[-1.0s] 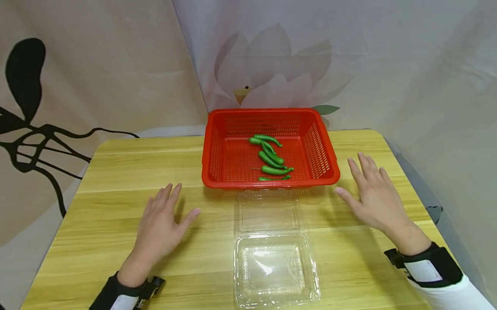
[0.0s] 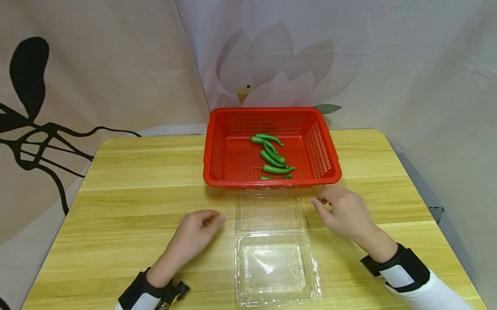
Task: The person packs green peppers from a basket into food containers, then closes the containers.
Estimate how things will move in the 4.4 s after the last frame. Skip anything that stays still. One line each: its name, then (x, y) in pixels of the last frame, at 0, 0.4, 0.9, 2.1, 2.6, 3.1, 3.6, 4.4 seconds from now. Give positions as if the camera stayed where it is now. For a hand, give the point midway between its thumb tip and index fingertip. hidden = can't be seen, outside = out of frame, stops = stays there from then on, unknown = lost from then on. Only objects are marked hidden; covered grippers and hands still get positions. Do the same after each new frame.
clear plastic clamshell container: (274, 244) (274, 243) (271, 246) (268, 247) (260, 241) (253, 235) (248, 232) (243, 231)
left hand: (221, 217) (231, 232) (235, 237) (230, 242) (229, 238) (223, 232) (217, 229) (211, 229)
right hand: (312, 202) (300, 223) (300, 234) (298, 240) (289, 226) (280, 217) (275, 213) (289, 182)

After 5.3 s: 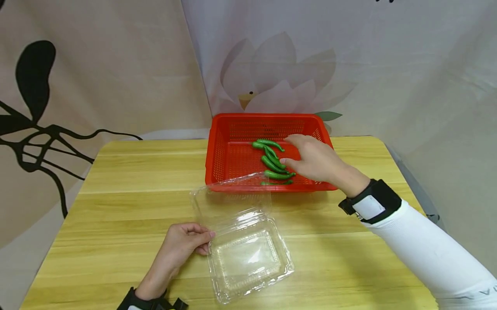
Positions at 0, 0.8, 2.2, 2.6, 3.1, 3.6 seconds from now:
green pepper with thin stem: (278, 176) (278, 176) (275, 175) (275, 172) (275, 165) (276, 154)
right hand: (280, 151) (270, 168) (268, 174) (269, 171) (272, 165) (277, 156)

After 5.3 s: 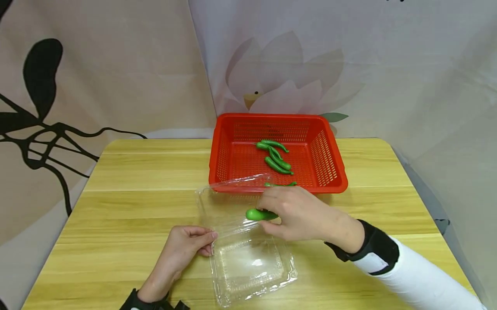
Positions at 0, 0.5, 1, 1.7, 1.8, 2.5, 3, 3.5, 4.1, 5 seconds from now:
green pepper with thin stem: (263, 214) (251, 251) (249, 257) (249, 261) (249, 261) (255, 258) stops
right hand: (257, 220) (251, 254) (249, 260) (248, 265) (248, 265) (248, 232) (260, 172) (267, 150) (268, 170) (269, 183)

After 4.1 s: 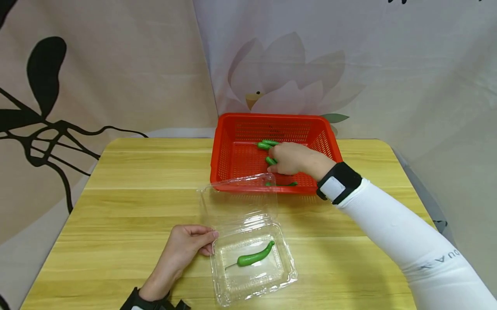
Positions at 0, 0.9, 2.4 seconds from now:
green pepper: (280, 185) (279, 182) (275, 158)
right hand: (269, 170) (270, 183) (267, 166)

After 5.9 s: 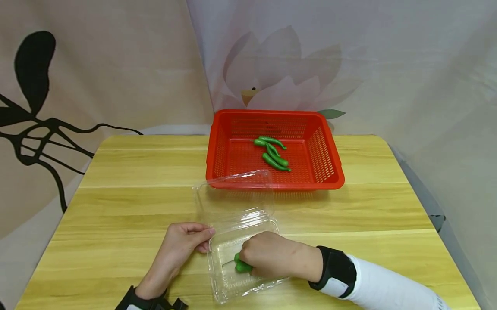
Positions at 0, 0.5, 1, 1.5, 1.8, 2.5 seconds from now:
right hand: (247, 267) (251, 264) (247, 258) (248, 216) (250, 186) (255, 144)

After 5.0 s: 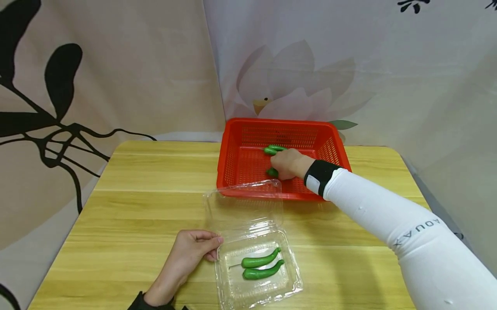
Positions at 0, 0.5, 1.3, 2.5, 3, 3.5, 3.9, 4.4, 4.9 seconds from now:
green pepper: (280, 173) (278, 166) (283, 144) (281, 161) (275, 188) (263, 222) (256, 240) (251, 254) (252, 253)
right hand: (275, 173) (277, 166) (284, 151) (278, 168) (273, 194) (262, 226) (258, 247) (257, 258) (261, 258)

